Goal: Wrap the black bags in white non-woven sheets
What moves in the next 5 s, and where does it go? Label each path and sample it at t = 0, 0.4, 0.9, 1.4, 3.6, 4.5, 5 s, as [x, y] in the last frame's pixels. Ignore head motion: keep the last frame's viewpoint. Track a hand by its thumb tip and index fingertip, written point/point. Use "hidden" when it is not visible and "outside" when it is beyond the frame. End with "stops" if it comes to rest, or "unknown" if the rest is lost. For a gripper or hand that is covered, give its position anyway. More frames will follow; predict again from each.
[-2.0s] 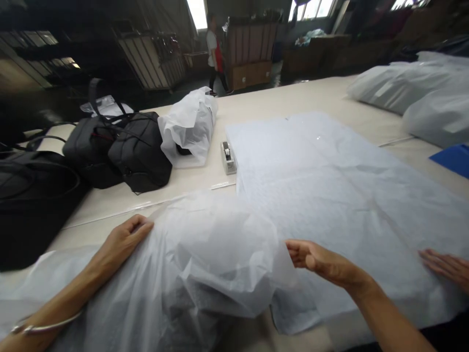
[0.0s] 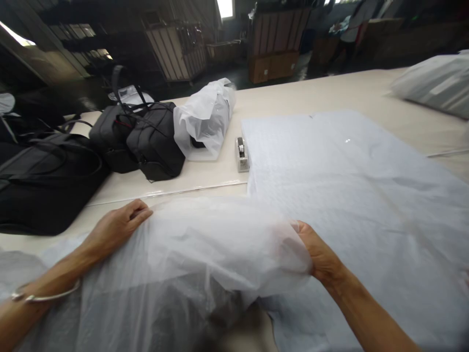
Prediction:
white non-woven sheet wrapping a black bag: [187, 274] [190, 275] [195, 270] [202, 268] [188, 271] [202, 276] [149, 296]
left hand: [154, 213]/[148, 216] [161, 217]/[156, 224] [165, 211]/[161, 218] [166, 217]/[163, 224] [176, 233]/[181, 232] unknown
right hand: [272, 235]/[267, 234] [292, 191]/[295, 185] [226, 193]/[233, 194] [232, 194]/[236, 194] [236, 172]/[241, 173] [196, 236]/[198, 226] [190, 191]/[197, 189]

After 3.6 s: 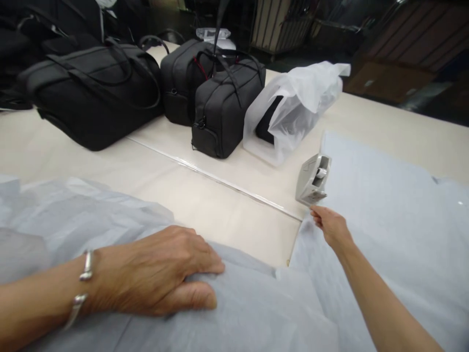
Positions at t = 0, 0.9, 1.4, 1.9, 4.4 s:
white non-woven sheet wrapping a black bag: [191, 308] [204, 324] [135, 300] [135, 300] [120, 261]
right hand: [307, 203]/[312, 209] [237, 302]/[236, 265] [259, 217]/[256, 204] [110, 230]/[155, 197] unknown

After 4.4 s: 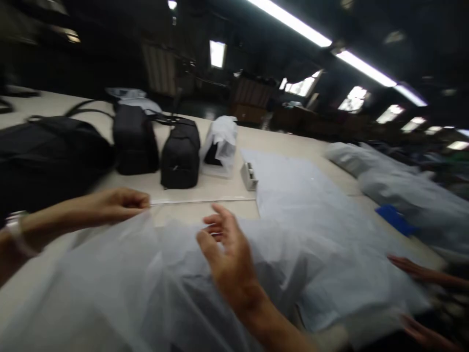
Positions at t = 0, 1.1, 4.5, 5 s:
white non-woven sheet wrapping a black bag: [169, 288] [187, 297] hidden hidden
left hand: [153, 213]/[133, 220] [170, 237]/[169, 238] unknown
right hand: [191, 248]/[207, 210] [166, 256]/[169, 259] unknown

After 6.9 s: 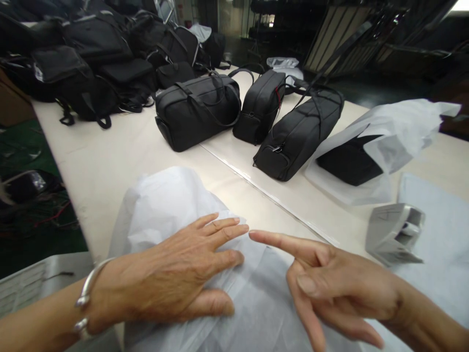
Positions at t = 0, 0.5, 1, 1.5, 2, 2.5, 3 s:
white non-woven sheet wrapping a black bag: [238, 288] [241, 287] [243, 284] [249, 281] [219, 235] [204, 232] [249, 266]
left hand: [234, 312]/[243, 264] [239, 324]/[255, 267] [254, 346]/[250, 279] [253, 345]/[255, 277] [246, 305]/[251, 276] [248, 303]/[250, 279] [262, 338]/[251, 270]
right hand: [301, 277]/[256, 237] [288, 285]/[256, 250] [290, 292]/[254, 255] [290, 278]/[258, 246] [277, 249]/[254, 244] [287, 224]/[270, 216] [255, 224]/[240, 213]

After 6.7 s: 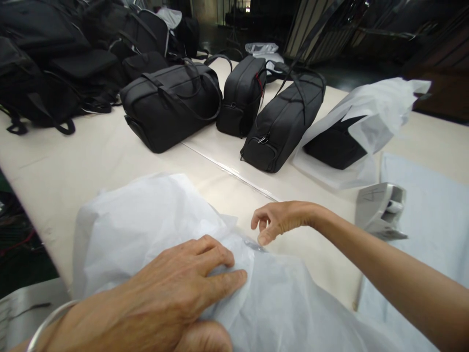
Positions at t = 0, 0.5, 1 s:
left hand: [232, 348]/[251, 294] [204, 336]/[227, 244] [211, 212]/[219, 205]
right hand: [255, 247]/[253, 228] [249, 232]/[238, 211] [327, 202]/[315, 208]

